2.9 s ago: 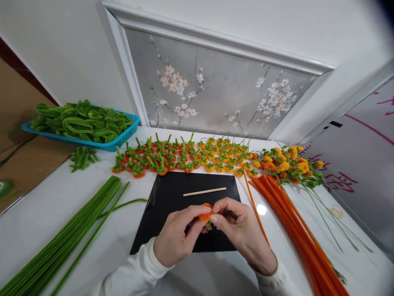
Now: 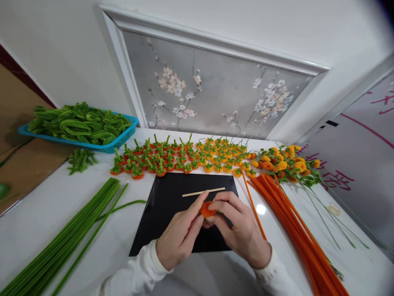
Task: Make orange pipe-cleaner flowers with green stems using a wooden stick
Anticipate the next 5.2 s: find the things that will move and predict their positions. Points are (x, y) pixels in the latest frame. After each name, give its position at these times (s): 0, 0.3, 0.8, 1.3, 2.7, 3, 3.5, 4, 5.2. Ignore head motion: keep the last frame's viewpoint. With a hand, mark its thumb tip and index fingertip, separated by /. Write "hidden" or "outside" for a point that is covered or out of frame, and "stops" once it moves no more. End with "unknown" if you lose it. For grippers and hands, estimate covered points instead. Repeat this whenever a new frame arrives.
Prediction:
orange pipe-cleaner flower with green stem: (208, 210) (209, 209) (205, 205) (208, 210) (201, 204) (192, 202) (168, 194) (141, 187) (165, 197)
left hand: (202, 219)/(209, 191) (201, 216)/(209, 190) (204, 211)/(210, 200) (204, 213)/(211, 204) (200, 208)/(204, 194) (196, 208)/(195, 189) (175, 206)/(175, 191) (175, 219)/(184, 219) (167, 203)/(171, 190)
right hand: (213, 214)/(205, 212) (216, 219)/(217, 194) (211, 213)/(208, 202) (212, 205)/(210, 211) (197, 218)/(193, 218) (205, 211)/(200, 211) (182, 187)/(183, 190) (143, 179)/(149, 182) (162, 198)/(170, 192)

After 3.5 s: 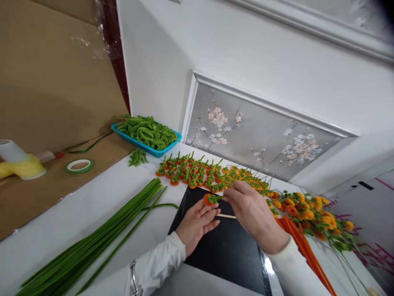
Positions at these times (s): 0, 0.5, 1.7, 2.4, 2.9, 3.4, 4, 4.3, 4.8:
orange pipe-cleaner flower with green stem: (211, 200) (184, 188) (205, 202) (204, 203) (192, 191) (180, 184) (190, 181) stops
orange pipe cleaner: (248, 221) (248, 221) (248, 221) (248, 221) (248, 221) (248, 221) (248, 221) (248, 221) (344, 290)
left hand: (218, 211)/(215, 199) (215, 222)/(217, 228) (208, 207)/(210, 198) (208, 207)/(208, 197) (205, 208)/(196, 196) (209, 215)/(205, 211) (214, 211)/(210, 212) (226, 211)/(218, 208) (254, 229)/(244, 223)
right hand: (226, 196)/(224, 200) (189, 181)/(191, 185) (206, 201)/(210, 199) (212, 201)/(208, 196) (200, 186)/(197, 188) (185, 181)/(179, 179) (259, 222)/(252, 220) (292, 255)/(281, 250) (297, 258)/(289, 247)

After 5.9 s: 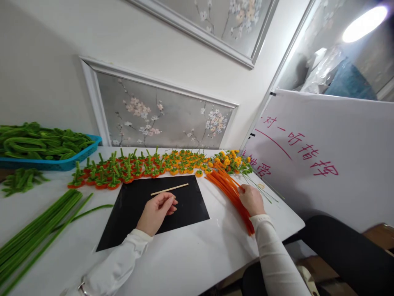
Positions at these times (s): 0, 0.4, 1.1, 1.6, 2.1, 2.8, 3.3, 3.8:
orange pipe cleaner: (235, 190) (240, 183) (176, 211) (170, 242) (121, 263) (132, 260) (121, 272) (119, 271)
orange pipe cleaner: (238, 186) (241, 179) (176, 197) (172, 211) (179, 194) (202, 212) (206, 224) (201, 223)
left hand: (176, 197)/(175, 200) (178, 199)/(176, 201) (164, 186)/(165, 183) (154, 188)/(158, 193) (156, 196)/(159, 200) (162, 199)/(163, 203) (161, 200)/(162, 211) (160, 201)/(161, 210)
right hand: (241, 189)/(240, 194) (245, 184)/(242, 188) (179, 207)/(173, 209) (171, 214)/(169, 206) (173, 192)/(167, 194) (172, 201)/(165, 204) (163, 205)/(158, 202) (167, 205)/(156, 206)

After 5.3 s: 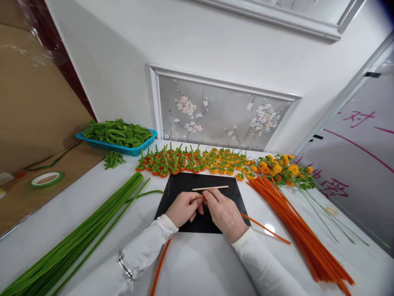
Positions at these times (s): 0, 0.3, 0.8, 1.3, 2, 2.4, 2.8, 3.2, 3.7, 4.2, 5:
orange pipe cleaner: (166, 247) (160, 254) (167, 241) (164, 250) (208, 203) (172, 239) (167, 246) (144, 283) (176, 241) (138, 283) (215, 191)
orange pipe cleaner: (250, 220) (250, 221) (253, 203) (252, 208) (253, 209) (250, 201) (249, 202) (269, 234) (251, 196) (230, 218) (314, 225)
left hand: (206, 198)/(203, 211) (204, 200)/(204, 210) (210, 203)/(207, 211) (209, 202)/(210, 201) (203, 204)/(212, 204) (204, 193)/(206, 203) (206, 197)/(202, 213) (206, 202)/(210, 205) (209, 202)/(210, 210) (199, 199)/(206, 198) (196, 195)/(200, 198)
right hand: (208, 200)/(202, 193) (210, 200)/(206, 202) (210, 200)/(209, 202) (212, 198)/(209, 202) (213, 204)/(215, 214) (211, 196)/(207, 188) (213, 194)/(210, 203) (212, 194)/(212, 204) (214, 193)/(208, 197) (212, 200)/(213, 208) (236, 188)/(234, 194)

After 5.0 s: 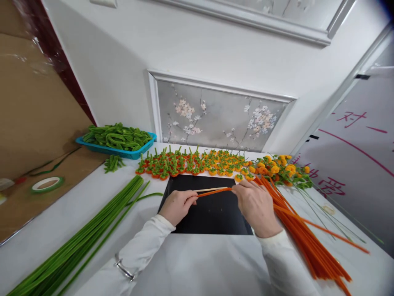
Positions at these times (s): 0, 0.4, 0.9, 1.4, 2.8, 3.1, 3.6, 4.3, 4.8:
orange pipe cleaner: (214, 192) (218, 190) (235, 197) (254, 196) (247, 202) (249, 201) (245, 208) (209, 209) (209, 211)
orange pipe cleaner: (311, 224) (313, 204) (295, 211) (343, 243) (320, 233) (319, 233) (310, 227) (300, 224) (306, 227)
wooden stick: (210, 189) (210, 189) (210, 189) (209, 189) (217, 202) (217, 195) (208, 188) (216, 198) (205, 207)
left hand: (196, 197)/(201, 200) (187, 191)/(191, 193) (195, 194)/(201, 194) (199, 190)/(200, 189) (207, 199)/(206, 219) (212, 208)/(204, 214) (201, 196)/(204, 198) (203, 203)/(200, 217) (202, 209)/(200, 217)
right hand: (235, 189)/(233, 195) (256, 188)/(255, 197) (204, 197)/(199, 194) (229, 185)/(221, 183) (211, 201)/(201, 206) (213, 202)/(203, 205) (207, 209)/(205, 213) (211, 202)/(204, 199) (211, 204)/(208, 207)

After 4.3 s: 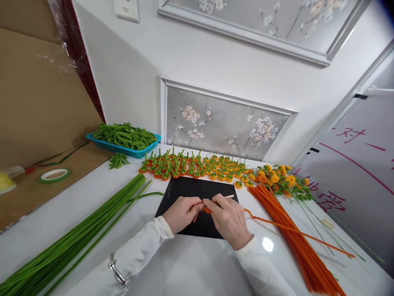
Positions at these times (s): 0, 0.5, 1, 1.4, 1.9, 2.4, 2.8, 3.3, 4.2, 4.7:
orange pipe cleaner: (208, 210) (208, 213) (202, 210) (206, 207) (203, 207) (203, 206) (207, 207) (203, 206) (210, 213) (202, 204)
orange pipe cleaner: (297, 231) (303, 235) (292, 231) (290, 230) (275, 226) (270, 219) (278, 222) (267, 220) (272, 221) (256, 218)
wooden stick: (215, 201) (204, 209) (203, 209) (216, 217) (216, 195) (205, 205) (221, 216) (216, 196) (226, 219) (215, 197)
left hand: (203, 204)/(199, 217) (202, 210)/(199, 218) (198, 209)/(196, 213) (203, 209)/(201, 216) (199, 202)/(205, 200) (196, 208)/(202, 211) (204, 209)/(205, 213) (199, 201)/(205, 201) (206, 213)/(210, 215) (197, 201)/(206, 199)
right hand: (211, 204)/(204, 201) (211, 206)/(207, 209) (208, 206)/(203, 212) (211, 203)/(207, 207) (205, 216)/(210, 228) (210, 202)/(206, 205) (213, 202)/(215, 211) (208, 216)/(215, 228) (214, 206)/(216, 215) (210, 216)/(215, 226)

